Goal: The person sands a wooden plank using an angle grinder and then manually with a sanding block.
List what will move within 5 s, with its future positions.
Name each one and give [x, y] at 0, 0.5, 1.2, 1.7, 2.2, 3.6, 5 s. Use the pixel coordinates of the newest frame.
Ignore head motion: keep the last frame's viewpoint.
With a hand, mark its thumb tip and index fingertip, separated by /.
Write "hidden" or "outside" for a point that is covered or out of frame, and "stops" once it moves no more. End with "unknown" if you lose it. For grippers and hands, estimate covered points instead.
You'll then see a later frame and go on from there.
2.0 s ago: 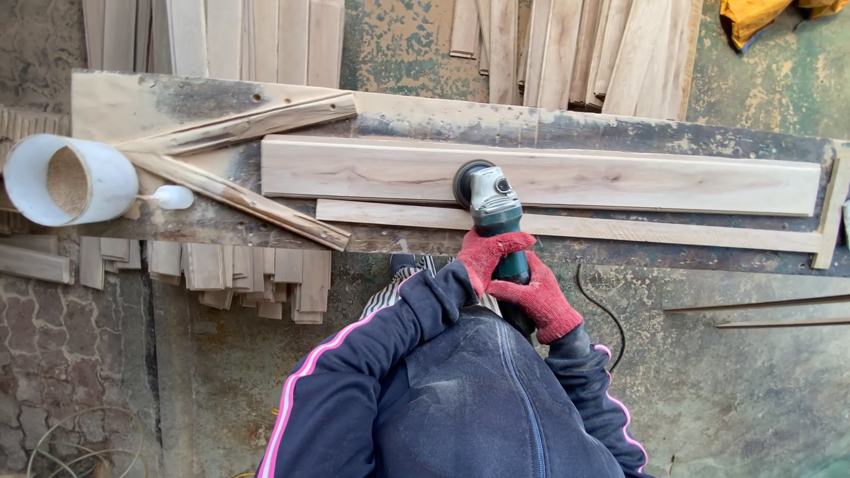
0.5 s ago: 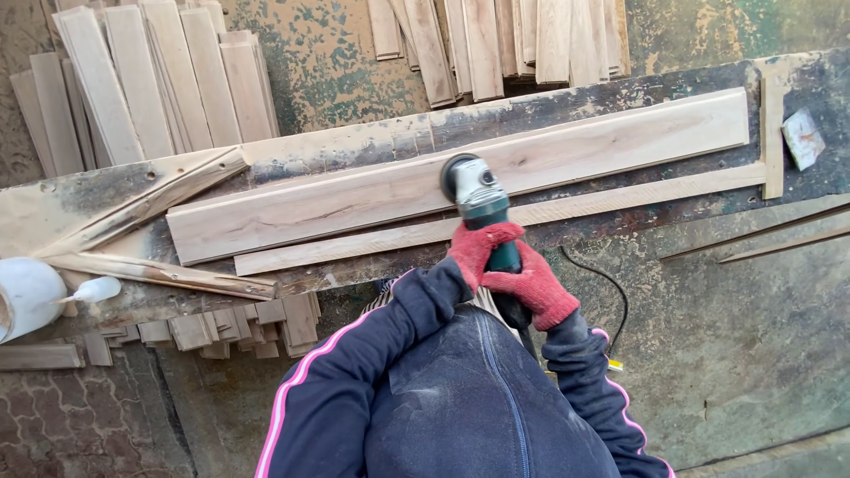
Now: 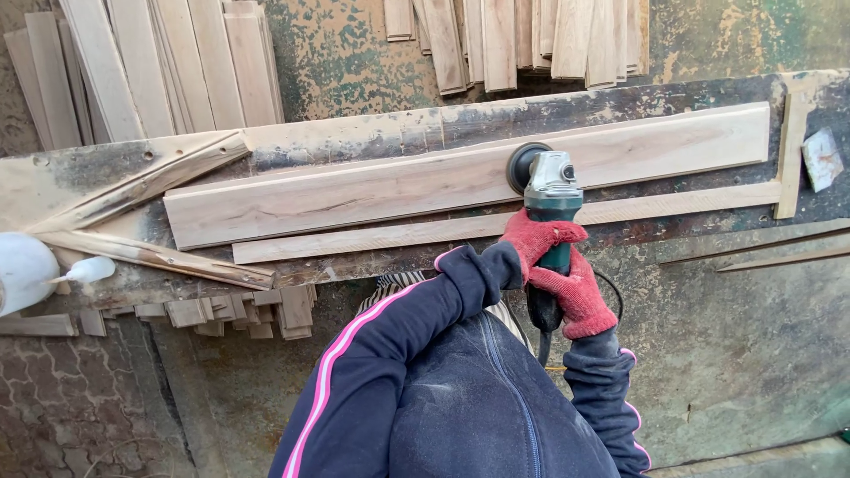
teal angle grinder: [551, 208] [519, 218] [377, 226] [341, 237] [474, 201] [439, 233] [609, 191]
left hand: [573, 223]/[556, 209] [546, 228]/[529, 217] [417, 228]/[409, 221] [374, 230]/[360, 229] [500, 205]/[484, 196] [468, 243]/[456, 231] [627, 206]/[604, 193]
right hand: [524, 272]/[541, 249] [499, 287]/[517, 261] [369, 302]/[388, 262] [348, 307]/[369, 264] [468, 267]/[482, 238] [433, 306]/[449, 275] [591, 254]/[603, 233]

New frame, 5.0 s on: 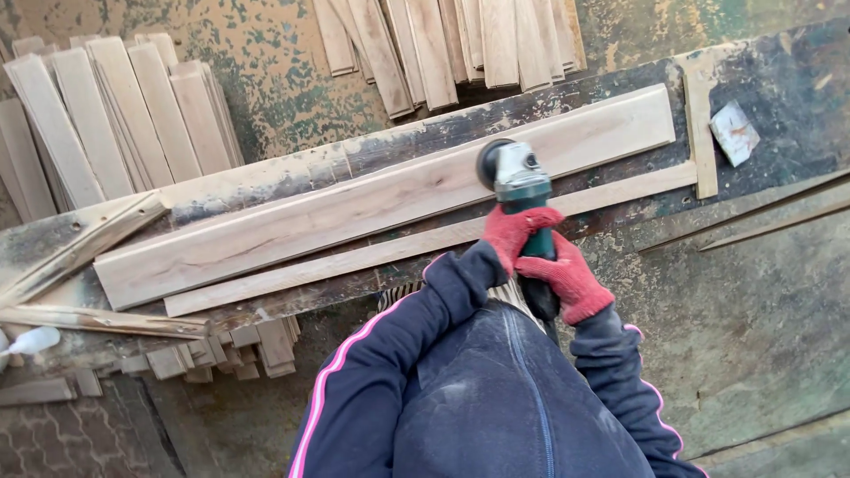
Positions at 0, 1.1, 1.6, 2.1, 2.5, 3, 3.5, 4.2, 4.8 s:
teal angle grinder: [525, 199] [505, 204] [705, 240] outside [824, 103] [813, 106] [849, 95] stops
white sandpaper block: [734, 133] [734, 133] [734, 133] [734, 133] [734, 133] [734, 133] [721, 146] [545, 169] [399, 188]
long wide wooden plank: [398, 197] [398, 197] [398, 197] [398, 197] [398, 197] [398, 197] [398, 197] [402, 196] [378, 209]
left hand: [550, 211]/[533, 199] [534, 218]/[516, 206] [716, 300]/[708, 267] [775, 256]/[750, 221] [565, 217]/[547, 204] [605, 202]/[586, 191] [564, 200]/[548, 190] [315, 180]/[263, 169] [319, 189]/[271, 174]
right hand: [512, 262]/[526, 240] [502, 269]/[514, 245] [643, 325]/[626, 270] [764, 209]/[802, 190] [770, 161]/[817, 148] [758, 154]/[827, 132] [681, 175]/[697, 148] [420, 216]/[436, 165] [383, 247]/[390, 194]

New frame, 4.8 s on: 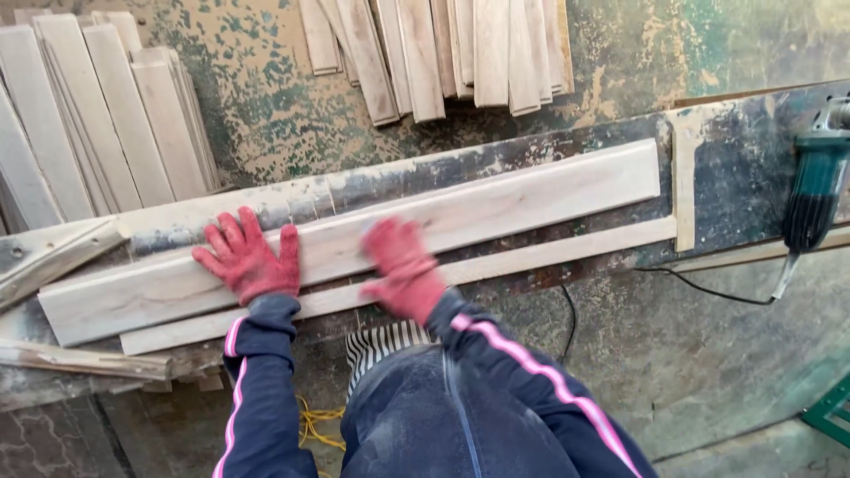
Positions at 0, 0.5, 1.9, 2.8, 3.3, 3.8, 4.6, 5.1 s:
white sandpaper block: [377, 228] [464, 181] [633, 159] [434, 211] [469, 168] [588, 174] [621, 140] [473, 184]
long wide wooden plank: [356, 240] [354, 233] [369, 225] [363, 232] [361, 229] [362, 229] [371, 228] [371, 230]
right hand: [360, 283]/[368, 228] [430, 218]/[452, 185] [595, 184]/[625, 154] [418, 265]/[424, 214] [433, 216]/[457, 177] [535, 209]/[567, 179] [581, 172]/[607, 141] [453, 222]/[467, 208]

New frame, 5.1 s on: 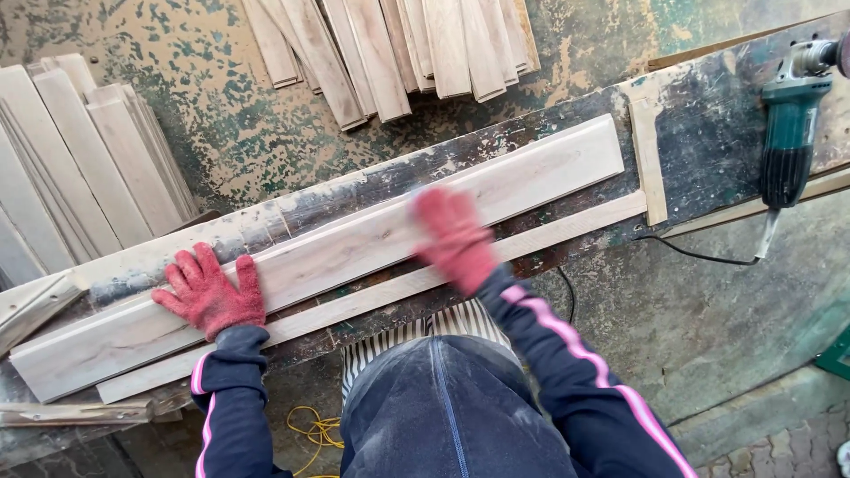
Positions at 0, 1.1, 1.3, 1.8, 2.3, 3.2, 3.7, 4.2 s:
white sandpaper block: [425, 197] [501, 192] [583, 162] [595, 146] [463, 182] [326, 268] [307, 261] [273, 251]
left hand: [249, 257]/[199, 244] [250, 252]/[201, 239] [251, 253]/[201, 242] [252, 247]/[203, 235] [250, 248]/[201, 233] [216, 262]/[167, 239] stops
right hand: [417, 234]/[429, 219] [478, 227]/[497, 187] [542, 193]/[583, 163] [550, 170]/[596, 141] [442, 223]/[453, 186] [304, 319]/[322, 266] [301, 310]/[300, 261] [257, 301]/[285, 273]

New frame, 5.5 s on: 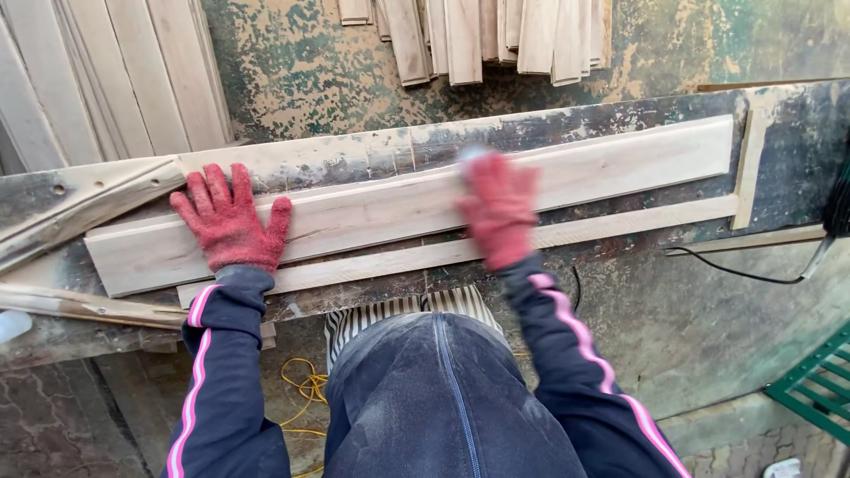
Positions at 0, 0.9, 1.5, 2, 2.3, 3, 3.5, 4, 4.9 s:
white sandpaper block: [475, 158] [401, 227] [499, 206] [490, 194] [484, 181] [362, 199] [586, 157] [660, 157] [657, 133]
long wide wooden plank: [418, 204] [418, 209] [420, 205] [419, 206] [415, 208] [421, 209] [419, 205] [437, 207] [519, 193]
left hand: [290, 201]/[238, 167] [290, 203]/[237, 168] [288, 199]/[235, 165] [283, 200]/[234, 166] [291, 199]/[238, 165] [288, 201]/[238, 165] [285, 201]/[237, 166] [417, 218]/[381, 179] [514, 185]/[474, 158]
right hand: [455, 201]/[463, 164] [384, 282]/[387, 230] [485, 235]/[490, 200] [476, 228]/[483, 187] [447, 224]/[465, 182] [347, 261]/[349, 210] [545, 182]/[573, 159] [627, 193]/[645, 159] [613, 187]/[612, 151]

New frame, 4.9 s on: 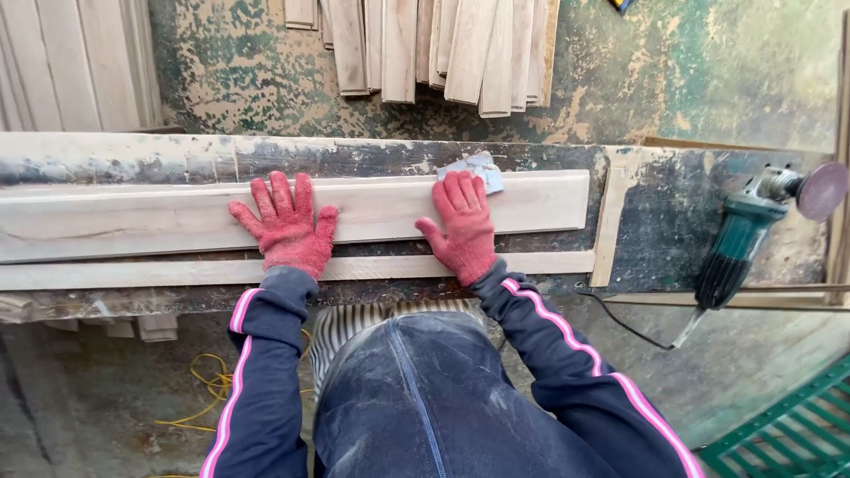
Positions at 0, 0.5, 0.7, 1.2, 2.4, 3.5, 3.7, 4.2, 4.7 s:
white sandpaper block: [473, 173] [563, 207] [536, 208] [557, 220] hidden hidden hidden [139, 227] outside
long wide wooden plank: [272, 216] [269, 216] [272, 215] [271, 216] [48, 281] [54, 258] [79, 240] [24, 237] outside
left hand: [333, 208]/[299, 177] [330, 205]/[296, 175] [331, 204]/[297, 174] [333, 205]/[297, 174] [23, 321]/outside outside outside outside outside
right hand: [421, 221]/[434, 185] [541, 234]/[559, 192] [509, 225]/[548, 180] [534, 237]/[570, 197] [2, 336]/[3, 262] outside [99, 244]/[96, 201] [124, 250]/[154, 205] outside

